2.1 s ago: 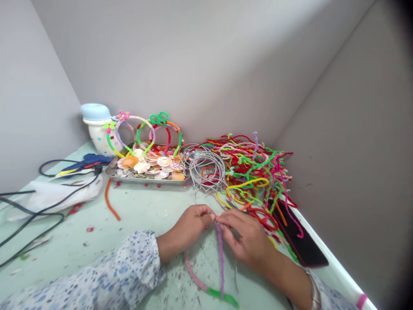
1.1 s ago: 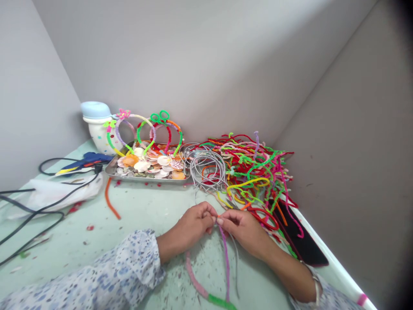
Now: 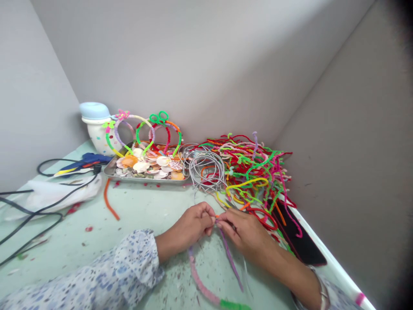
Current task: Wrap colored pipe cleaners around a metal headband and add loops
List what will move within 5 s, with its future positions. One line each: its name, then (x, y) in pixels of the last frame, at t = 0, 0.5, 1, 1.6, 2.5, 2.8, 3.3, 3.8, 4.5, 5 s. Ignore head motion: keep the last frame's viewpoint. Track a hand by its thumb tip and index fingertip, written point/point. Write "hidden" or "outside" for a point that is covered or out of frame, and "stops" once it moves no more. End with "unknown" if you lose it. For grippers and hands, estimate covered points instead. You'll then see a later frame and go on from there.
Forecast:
metal headband partly wrapped in green, pink and lavender: (192, 265) (194, 265) (194, 254) (194, 258) (184, 252) (181, 261) (192, 256) (190, 257) (189, 262) (190, 262)
purple pipe cleaner: (229, 254) (232, 249) (230, 238) (218, 218) (218, 226) (217, 227) (224, 206) (225, 205) (223, 209) (228, 208)
left hand: (217, 219)/(216, 219) (218, 219)/(216, 219) (213, 212)/(212, 214) (216, 215)/(214, 217) (217, 223)/(217, 223) (215, 225)/(217, 224) (214, 210)/(213, 213) (216, 209)/(213, 214) (217, 216)/(212, 218) (217, 216)/(213, 216)
right hand: (220, 223)/(218, 226) (222, 222)/(219, 228) (223, 221)/(216, 217) (221, 220)/(217, 222) (226, 228)/(221, 225) (229, 229)/(221, 226) (236, 205)/(230, 200) (222, 214)/(221, 225) (220, 218)/(220, 225) (219, 218)/(220, 222)

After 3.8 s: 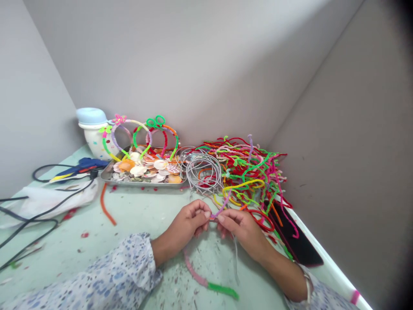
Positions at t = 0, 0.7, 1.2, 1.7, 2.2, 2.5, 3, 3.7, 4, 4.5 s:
metal headband partly wrapped in green, pink and lavender: (187, 261) (186, 265) (187, 265) (185, 267) (182, 274) (184, 268) stops
purple pipe cleaner: (222, 208) (220, 212) (224, 210) (223, 213) (221, 217) (223, 213) (223, 214) (223, 227) (224, 225) (219, 239)
left hand: (213, 212)/(210, 216) (214, 219)/(209, 220) (214, 218)/(210, 218) (214, 220)/(212, 221) (215, 232)/(213, 232) (215, 227)/(212, 224) (213, 226)/(212, 225) (212, 226)/(211, 227) (214, 224)/(213, 227) (213, 223)/(214, 229)
right hand: (219, 217)/(218, 227) (217, 221)/(217, 227) (216, 220)/(217, 225) (214, 223)/(216, 227) (212, 235)/(215, 239) (216, 223)/(218, 227) (216, 225)/(216, 227) (219, 228)/(215, 229) stops

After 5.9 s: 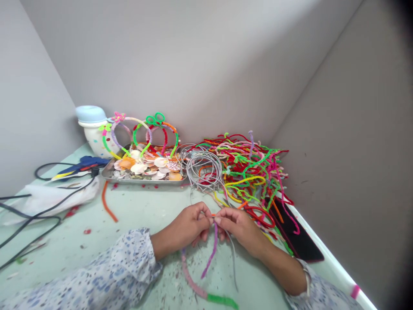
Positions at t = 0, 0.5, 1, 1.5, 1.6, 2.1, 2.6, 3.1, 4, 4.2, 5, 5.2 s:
purple pipe cleaner: (214, 251) (208, 253) (208, 250) (207, 249) (207, 249) (207, 246) (207, 248) (208, 247) (214, 240) (216, 240) (214, 218) (215, 211)
left hand: (215, 220)/(212, 221) (214, 219)/(211, 221) (214, 220)/(211, 222) (213, 219)/(211, 222) (213, 220)/(211, 222) (215, 221)/(211, 224) (214, 219)/(210, 222) (214, 218)/(210, 221) (212, 214)/(209, 218) (212, 217)/(210, 220) (212, 217)/(211, 219) (210, 210)/(208, 213)
right hand: (214, 218)/(217, 226) (213, 219)/(214, 228) (217, 223)/(212, 225) (218, 226)/(214, 226) (217, 225)/(214, 226) (219, 224)/(218, 229) (218, 225)/(218, 228) (218, 222)/(215, 225) (216, 220)/(213, 219) (219, 222)/(212, 220) (223, 222)/(216, 217) (225, 210)/(222, 208)

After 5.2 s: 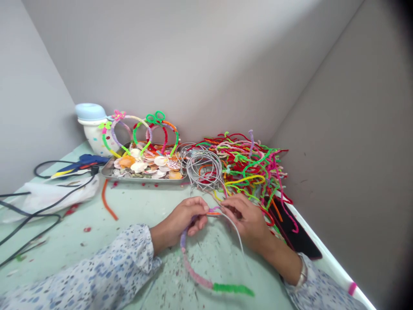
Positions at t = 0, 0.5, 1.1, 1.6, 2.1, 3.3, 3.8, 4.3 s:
left hand: (210, 208)/(208, 212) (213, 210)/(208, 214) (214, 212)/(211, 217) (213, 213)/(211, 218) (213, 212)/(214, 220) stops
right hand: (225, 209)/(221, 207) (219, 211)/(214, 216) (216, 216)/(214, 218) (216, 217)/(214, 219) (217, 216)/(214, 211) (218, 214)/(220, 221) (219, 215)/(221, 222) (216, 220)/(217, 220)

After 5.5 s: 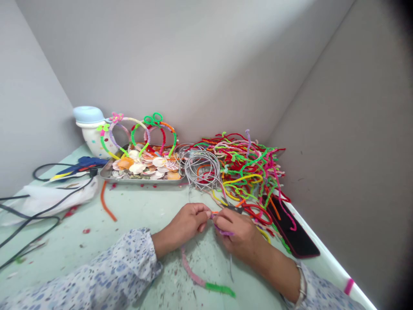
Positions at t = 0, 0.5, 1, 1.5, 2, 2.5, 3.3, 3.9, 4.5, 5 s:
metal headband partly wrapped in green, pink and lavender: (184, 259) (183, 259) (183, 260) (183, 260) (183, 260) (184, 260) (183, 259) (188, 266) (187, 266) (188, 269)
purple pipe cleaner: (224, 232) (225, 225) (225, 227) (225, 232) (223, 241) (225, 242) (223, 240) (225, 232) (225, 234) (222, 242)
right hand: (221, 225)/(215, 230) (218, 218)/(216, 219) (214, 214)/(217, 220) (214, 217)/(215, 223) (217, 220)/(214, 222) (217, 220)/(213, 220) (217, 214)/(215, 219) (219, 211)/(214, 218) (216, 217)/(210, 220) (213, 226)/(208, 224)

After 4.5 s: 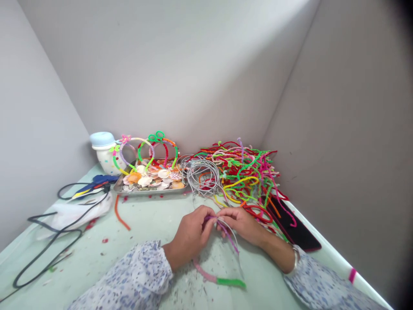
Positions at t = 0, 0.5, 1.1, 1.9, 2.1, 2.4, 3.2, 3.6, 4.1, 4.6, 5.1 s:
purple pipe cleaner: (227, 232) (225, 240) (226, 242) (214, 218) (209, 219) (208, 218) (213, 219) stops
right hand: (218, 217)/(213, 221) (215, 225)/(212, 225) (216, 224)/(216, 229) (215, 221)/(216, 226) (217, 220)/(217, 224) (215, 220)/(217, 224) (217, 219)/(217, 223) (216, 218)/(217, 223) (217, 221)/(215, 219) (219, 221)/(215, 221) (221, 223)/(216, 222)

